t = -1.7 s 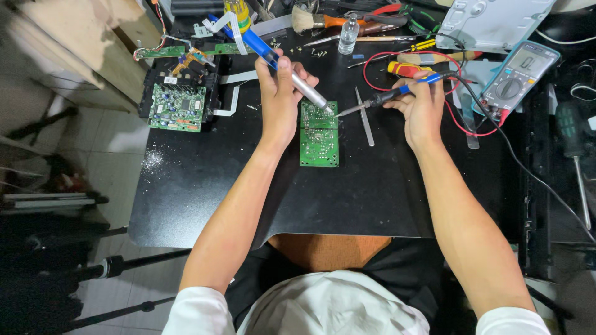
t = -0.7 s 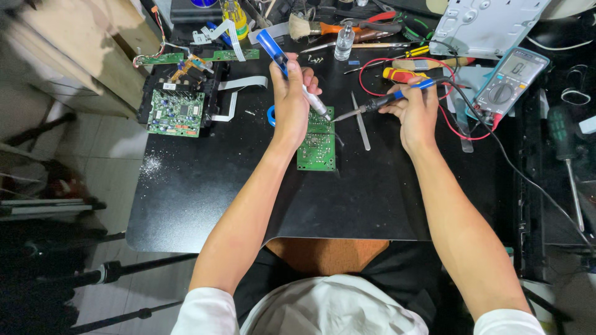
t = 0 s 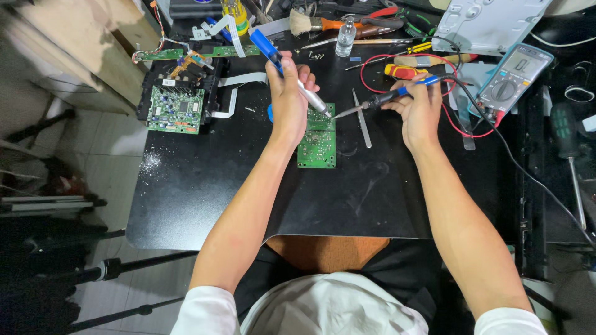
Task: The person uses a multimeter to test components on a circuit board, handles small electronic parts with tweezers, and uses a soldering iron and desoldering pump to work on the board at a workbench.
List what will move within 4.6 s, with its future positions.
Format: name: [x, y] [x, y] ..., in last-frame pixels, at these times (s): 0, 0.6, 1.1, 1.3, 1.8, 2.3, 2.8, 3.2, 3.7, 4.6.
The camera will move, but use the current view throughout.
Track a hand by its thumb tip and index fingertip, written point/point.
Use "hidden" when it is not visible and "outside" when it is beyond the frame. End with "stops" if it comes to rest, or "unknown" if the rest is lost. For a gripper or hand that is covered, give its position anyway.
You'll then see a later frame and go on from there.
blue and silver desoldering pump: [291, 73] [291, 73] [292, 73] [293, 74] [310, 70] [276, 63] [218, 68] [213, 67] [231, 64] [284, 78]
left hand: [285, 60]/[293, 55] [289, 59]/[296, 55] [289, 60]/[297, 56] [290, 60]/[297, 56] [314, 64]/[318, 63] [259, 50]/[278, 48] [167, 53]/[217, 63] [203, 54]/[218, 62] [230, 51]/[233, 49] [283, 67]/[287, 62]

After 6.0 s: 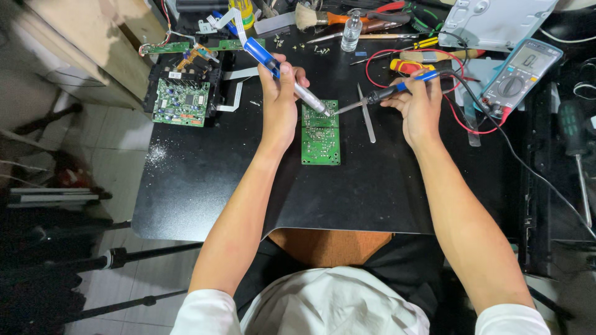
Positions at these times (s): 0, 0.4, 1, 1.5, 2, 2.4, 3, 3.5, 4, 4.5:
blue and silver desoldering pump: [288, 78] [287, 77] [287, 78] [289, 77] [285, 92] [289, 97] [314, 113] [314, 114] [309, 110] [309, 110]
left hand: [284, 65]/[286, 59] [284, 65]/[285, 59] [284, 65]/[285, 59] [287, 66]/[287, 58] [296, 89]/[289, 74] [299, 96]/[290, 84] [333, 120]/[324, 110] [334, 121]/[325, 110] [328, 116]/[317, 103] [331, 116]/[320, 104]

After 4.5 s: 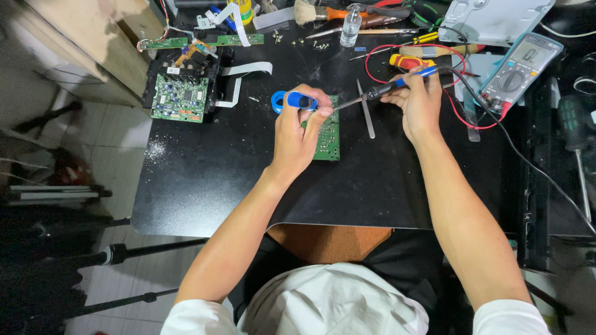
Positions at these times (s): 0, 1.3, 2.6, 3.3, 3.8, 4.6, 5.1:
blue and silver desoldering pump: [308, 103] [254, 44] [230, 53] [280, 59] [278, 59] [277, 60] [305, 93]
blue-handled soldering iron: [388, 87] [396, 80] [397, 81] [390, 86] [389, 85] [392, 83] [417, 68]
left hand: [330, 110]/[319, 98] [243, 25]/[261, 16] [212, 40]/[227, 49] [280, 51]/[281, 39] [277, 51]/[280, 38] [273, 51]/[278, 40] [325, 112]/[304, 90]
right hand: [409, 75]/[412, 70] [421, 68]/[418, 66] [420, 69]/[421, 66] [413, 71]/[414, 66] [412, 72]/[414, 69] [415, 70]/[417, 66] [450, 60]/[432, 63]

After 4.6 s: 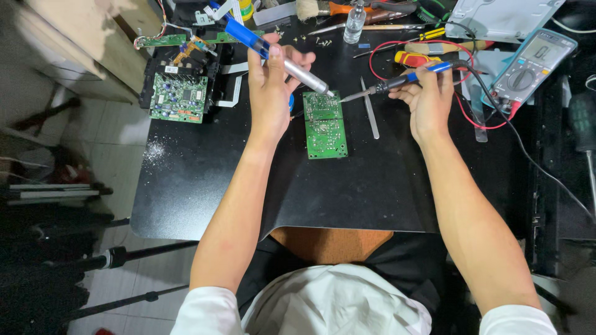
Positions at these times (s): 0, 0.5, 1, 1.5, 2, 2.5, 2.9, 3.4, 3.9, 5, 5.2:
blue and silver desoldering pump: [278, 59] [308, 93] [307, 85] [306, 84] [306, 88] [297, 79] [296, 80] [299, 80] stops
blue-handled soldering iron: [398, 81] [425, 66] [432, 63] [430, 67] [424, 69] [407, 80] stops
green circuit board: [325, 124] [326, 121] [330, 117] [334, 111] [331, 117] [316, 110] [315, 111] [317, 109] stops
left hand: [274, 49]/[279, 38] [328, 112]/[307, 90] [329, 110]/[324, 80] [331, 102]/[326, 77] [328, 101]/[326, 76] [318, 89]/[315, 64] [317, 89]/[315, 63] [319, 90]/[319, 64] stops
right hand: [423, 68]/[424, 63] [460, 57]/[441, 60] [471, 53]/[447, 57] [461, 56]/[449, 59] [451, 59]/[446, 58] [424, 73]/[427, 67] [422, 74]/[425, 68] [422, 76]/[425, 68] [421, 73]/[424, 67] stops

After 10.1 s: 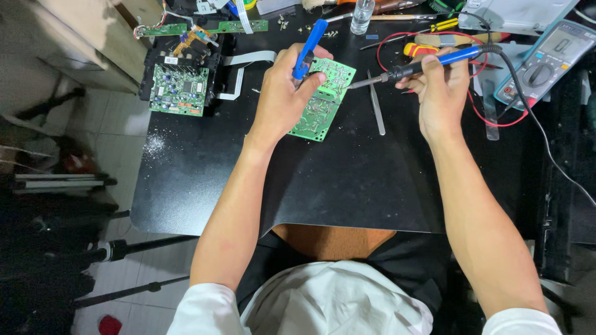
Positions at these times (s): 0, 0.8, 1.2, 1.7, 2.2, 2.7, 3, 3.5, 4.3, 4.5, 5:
blue and silver desoldering pump: [299, 71] [310, 86] [314, 89] [298, 79] [309, 91] stops
blue-handled soldering iron: [415, 68] [441, 54] [448, 47] [452, 46] [463, 40] [487, 35] [490, 35] [476, 39] [407, 67] [404, 70] [401, 71]
green circuit board: [322, 100] [337, 113] [346, 120] [351, 122] [351, 122] [351, 122] [351, 122] [351, 122] [345, 131] stops
metal tweezers: [376, 103] [376, 103] [376, 103] [376, 103] [376, 103] [382, 100] [385, 72] [346, 77] [322, 102] stops
left hand: [324, 76]/[324, 55] [329, 90]/[320, 68] [332, 98]/[316, 80] [301, 84]/[294, 63] [379, 87]/[365, 75] [379, 85]/[378, 66] [385, 60]/[377, 48] [351, 90]/[353, 76] [321, 108]/[326, 93] [325, 110]/[328, 103] [323, 108]/[327, 102]
right hand: [430, 56]/[434, 54] [466, 41]/[461, 41] [479, 36]/[469, 40] [482, 34]/[473, 37] [493, 31]/[484, 32] [522, 27]/[511, 31] [528, 26]/[510, 33] [515, 32]/[495, 30] [424, 50]/[432, 35] [420, 53]/[428, 37] [415, 56]/[423, 38]

